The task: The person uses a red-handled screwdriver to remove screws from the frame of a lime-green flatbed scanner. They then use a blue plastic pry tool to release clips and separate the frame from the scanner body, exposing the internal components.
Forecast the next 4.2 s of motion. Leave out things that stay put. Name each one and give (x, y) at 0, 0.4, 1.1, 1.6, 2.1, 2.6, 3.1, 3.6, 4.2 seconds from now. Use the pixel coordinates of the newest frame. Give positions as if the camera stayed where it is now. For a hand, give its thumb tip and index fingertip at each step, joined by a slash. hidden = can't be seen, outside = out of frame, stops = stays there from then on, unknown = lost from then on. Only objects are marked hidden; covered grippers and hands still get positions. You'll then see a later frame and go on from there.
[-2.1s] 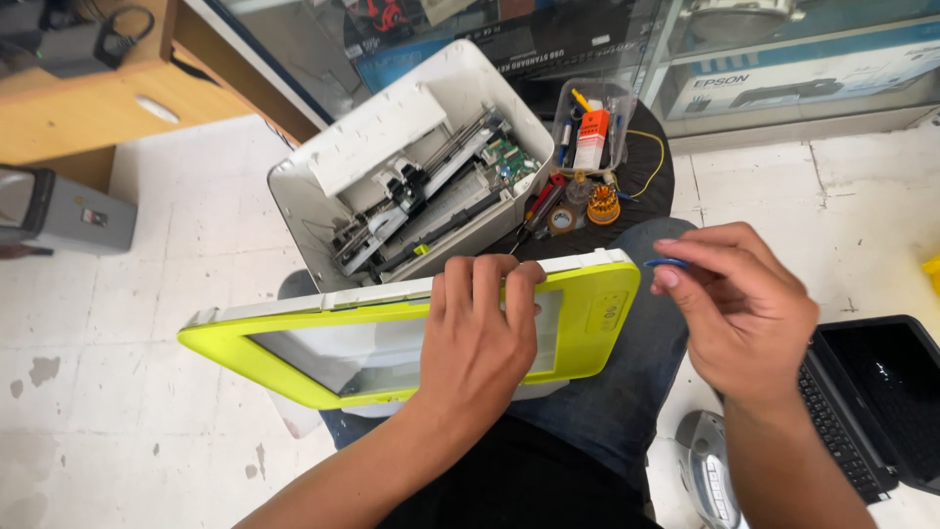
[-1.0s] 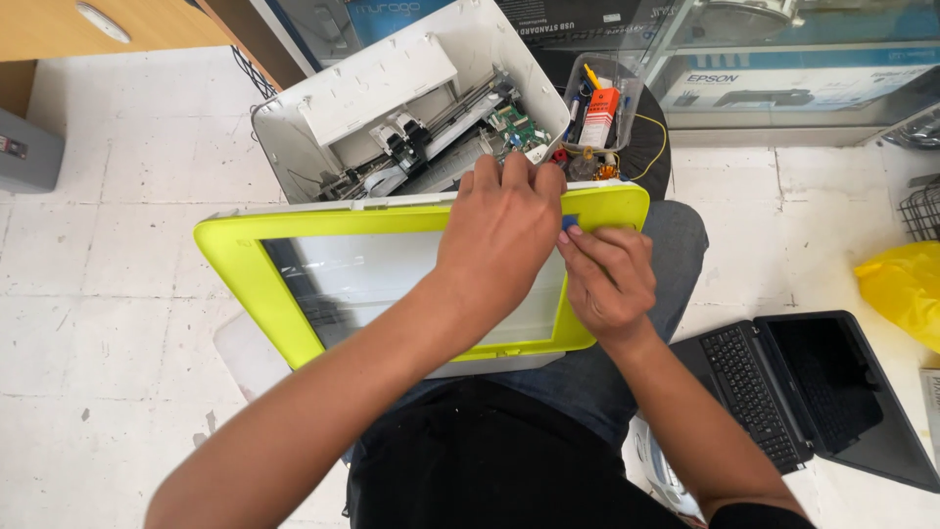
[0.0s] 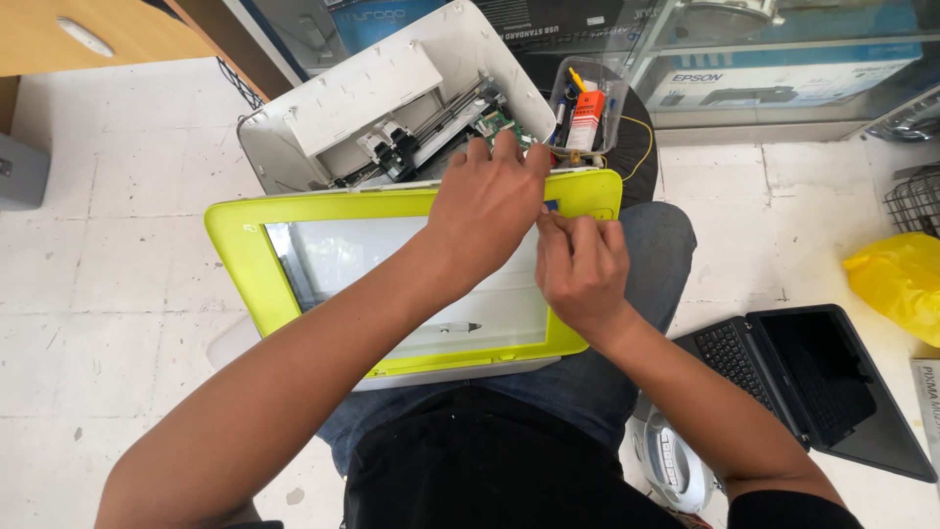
lime-green flatbed scanner unit: (417, 279) (416, 281) (480, 330) (512, 339) (485, 330) (401, 300) (304, 359) (308, 350) (281, 314)
blue plastic pry tool: (551, 207) (671, 218) (701, 312) (703, 325) (660, 310) (566, 288) (488, 347) (502, 325) (474, 220)
left hand: (518, 195)/(524, 168) (551, 230)/(543, 188) (647, 302)/(588, 325) (649, 334)/(594, 343) (613, 309)/(560, 319) (533, 338)/(467, 282) (355, 345)/(355, 347) (388, 327)/(376, 321) (364, 252)/(315, 212)
right hand: (545, 214)/(541, 216) (680, 219)/(683, 217) (705, 316)/(710, 303) (707, 327)/(701, 316) (663, 309)/(654, 297) (571, 291)/(557, 276) (490, 344)/(486, 331) (505, 321)/(492, 311) (475, 229)/(462, 223)

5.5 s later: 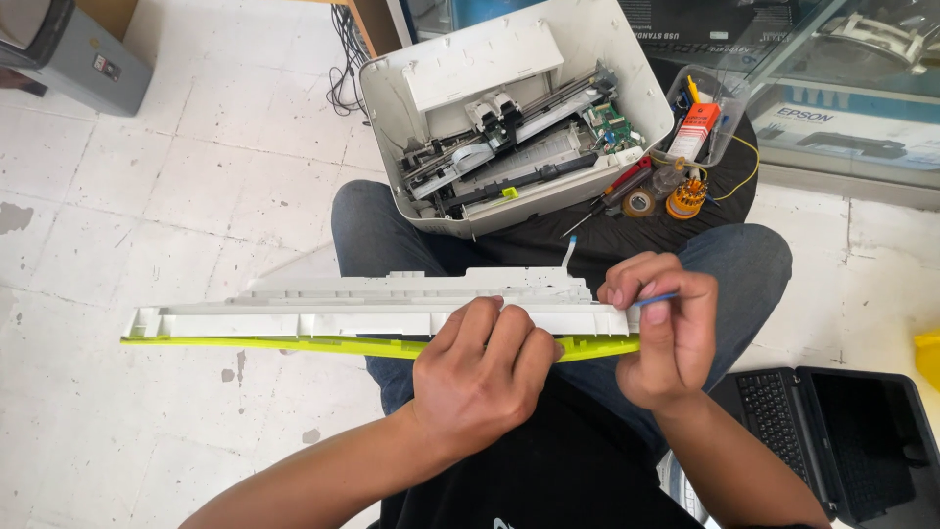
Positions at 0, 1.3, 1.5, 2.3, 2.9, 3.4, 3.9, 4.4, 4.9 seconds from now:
lime-green flatbed scanner unit: (385, 323) (465, 234) (485, 232) (370, 286) (461, 304) (592, 345) (554, 293) (515, 284) (512, 279)
blue plastic pry tool: (655, 298) (689, 223) (699, 263) (609, 360) (504, 386) (888, 343) (801, 341) (713, 307) hidden
left hand: (545, 321)/(518, 365) (405, 125)/(401, 107) (483, 216)/(418, 175) (388, 327)/(302, 276) (416, 395)/(432, 321) (701, 350)/(715, 328) (630, 307)/(638, 301) (611, 301)/(598, 292) (602, 298)/(598, 294)
right hand: (653, 305)/(649, 298) (689, 229)/(695, 223) (697, 267)/(705, 264) (614, 370)/(606, 353) (507, 397)/(504, 374) (889, 355)/(875, 335) (813, 349)/(802, 341) (715, 305)/(714, 304) (676, 316)/(670, 309)

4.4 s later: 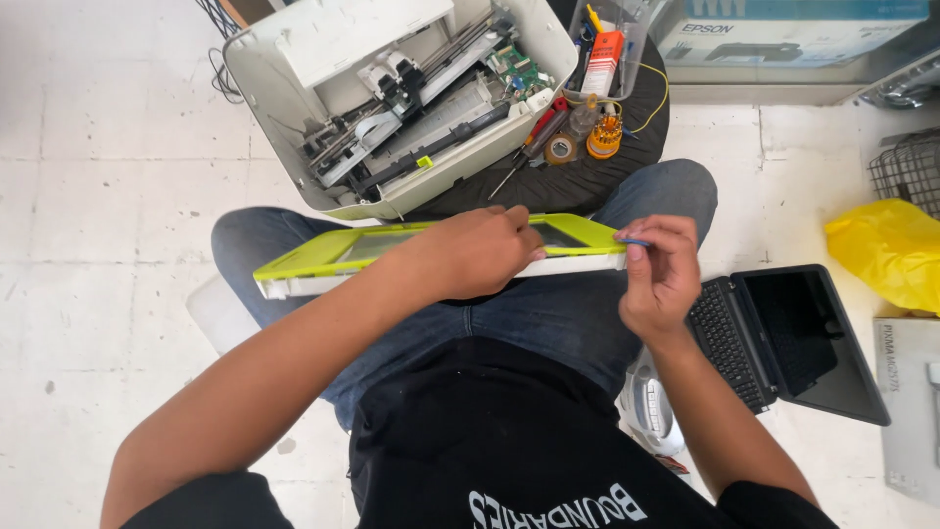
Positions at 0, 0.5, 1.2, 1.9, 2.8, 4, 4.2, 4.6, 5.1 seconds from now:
lime-green flatbed scanner unit: (438, 256) (434, 251) (442, 253) (458, 239) (458, 241) (475, 236) (476, 236) (469, 238) (466, 240)
blue plastic pry tool: (634, 241) hidden hidden (650, 255) hidden (666, 259) (671, 254) (669, 250) (667, 246)
left hand: (538, 254)/(525, 247) (529, 252)/(525, 248) (545, 256)/(534, 248) (590, 247)/(567, 239) (589, 249)/(570, 238) (590, 252)/(560, 246) stops
right hand: (635, 239)/(635, 237) (601, 257)/(594, 251) (607, 258)/(605, 253) (649, 250)/(643, 246) (646, 246)/(639, 246) (665, 251)/(661, 248) (671, 244)/(667, 244) (659, 242)/(654, 246) (675, 243)/(669, 240)

